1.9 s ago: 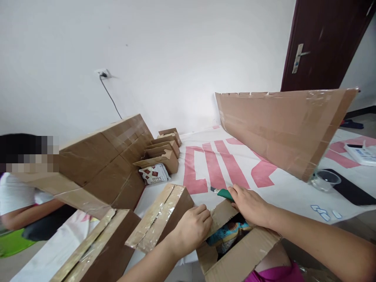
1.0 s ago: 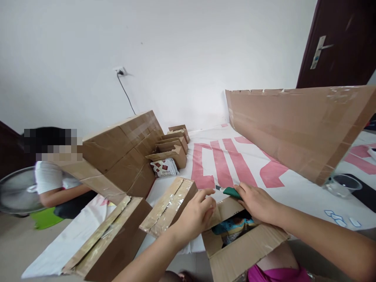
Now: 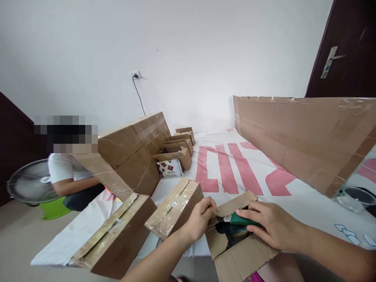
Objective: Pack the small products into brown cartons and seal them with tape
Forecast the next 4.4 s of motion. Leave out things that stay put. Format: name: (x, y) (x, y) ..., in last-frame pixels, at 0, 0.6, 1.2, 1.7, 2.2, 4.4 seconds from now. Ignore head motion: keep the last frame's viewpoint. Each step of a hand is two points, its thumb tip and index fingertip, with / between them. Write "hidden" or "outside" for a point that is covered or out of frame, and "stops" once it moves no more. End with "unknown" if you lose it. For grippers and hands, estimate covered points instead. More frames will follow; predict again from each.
small brown carton with blue snack: (240, 243) (239, 241) (241, 240) (248, 241) (242, 231) (242, 233)
green utility knife: (242, 219) (245, 223) (241, 216) (241, 214) (255, 185) (286, 215)
left hand: (213, 211)/(216, 212) (211, 215)/(214, 218) (211, 220)/(216, 221) (213, 221)/(217, 222) (211, 208)/(209, 201) (220, 236)/(213, 219)
right hand: (251, 226)/(236, 215) (251, 225)/(238, 214) (248, 221)/(235, 211) (247, 220)/(234, 209) (257, 191)/(250, 183) (327, 253)/(324, 248)

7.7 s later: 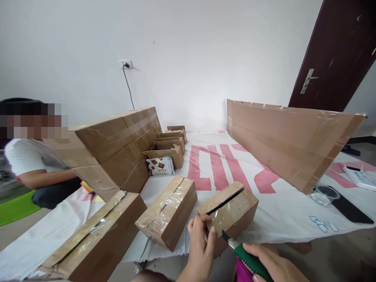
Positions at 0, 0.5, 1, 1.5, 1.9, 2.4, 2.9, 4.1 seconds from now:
small brown carton with blue snack: (229, 214) (228, 211) (225, 210) (226, 210) (225, 209) (228, 204) (229, 206) (227, 211)
green utility knife: hidden hidden hidden (238, 242) (240, 219) (218, 211) (221, 203) (224, 196)
left hand: (212, 226)/(212, 223) (214, 230)/(212, 224) (213, 229)/(212, 223) (211, 228)/(210, 221) (213, 230)/(211, 221) (213, 230)/(213, 222) (215, 230)/(214, 220) (221, 224)/(222, 224)

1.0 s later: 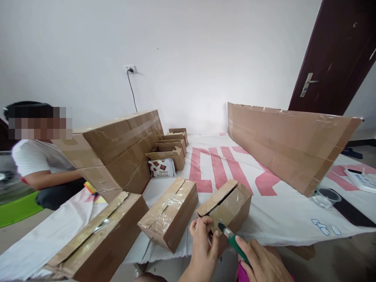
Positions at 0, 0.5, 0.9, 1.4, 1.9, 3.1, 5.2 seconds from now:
small brown carton with blue snack: (226, 211) (227, 211) (226, 210) (229, 205) (229, 207) (228, 213) (239, 215)
green utility knife: hidden (239, 243) (241, 220) (220, 212) (222, 205) (225, 198) hidden
left hand: (214, 230)/(213, 225) (212, 229)/(211, 222) (214, 232)/(212, 222) (215, 231)/(215, 223) (216, 231)/(215, 221) (222, 226)/(223, 225) (235, 250)/(233, 228)

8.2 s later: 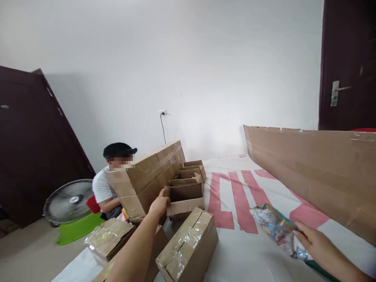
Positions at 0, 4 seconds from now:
small brown carton with blue snack: (185, 201) (190, 180)
blue snack packet: (277, 230) (191, 195)
left hand: (166, 205)/(169, 206) (198, 195)/(197, 193)
right hand: (294, 229)/(292, 233) (216, 237)/(215, 240)

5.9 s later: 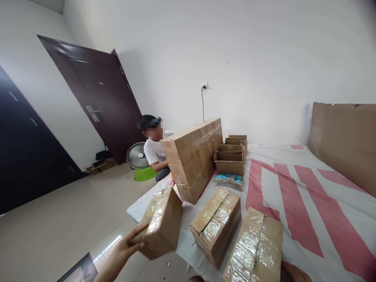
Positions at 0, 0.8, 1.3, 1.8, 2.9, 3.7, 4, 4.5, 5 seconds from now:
green utility knife: hidden outside outside (314, 261) hidden hidden outside hidden hidden
taped brown carton with yellow product: (256, 251) (294, 281) outside outside outside outside outside (302, 276) outside
brown carton with yellowish tape: (160, 222) (186, 216) stops

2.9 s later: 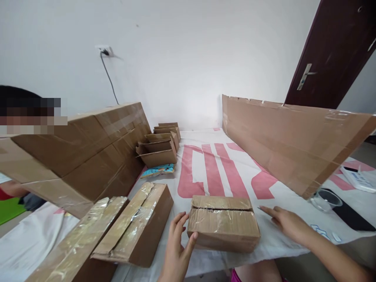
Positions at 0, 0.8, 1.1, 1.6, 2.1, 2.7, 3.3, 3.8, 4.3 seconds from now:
taped brown carton with yellow product: (223, 223) (237, 239) (235, 232) (207, 224) (221, 228) (224, 226) stops
left hand: (193, 233)/(190, 219) (208, 274)/(214, 266) (202, 278)/(206, 262) (167, 241)/(165, 234) (176, 249)/(187, 246) (209, 216)/(209, 212) (211, 211)/(210, 212) (207, 209)/(207, 211) (208, 209)/(210, 212)
right hand: (274, 215)/(260, 206) (246, 203)/(242, 197) (240, 190)/(241, 181) (218, 183)/(219, 180) (238, 216)/(233, 213) (237, 212)/(232, 211) stops

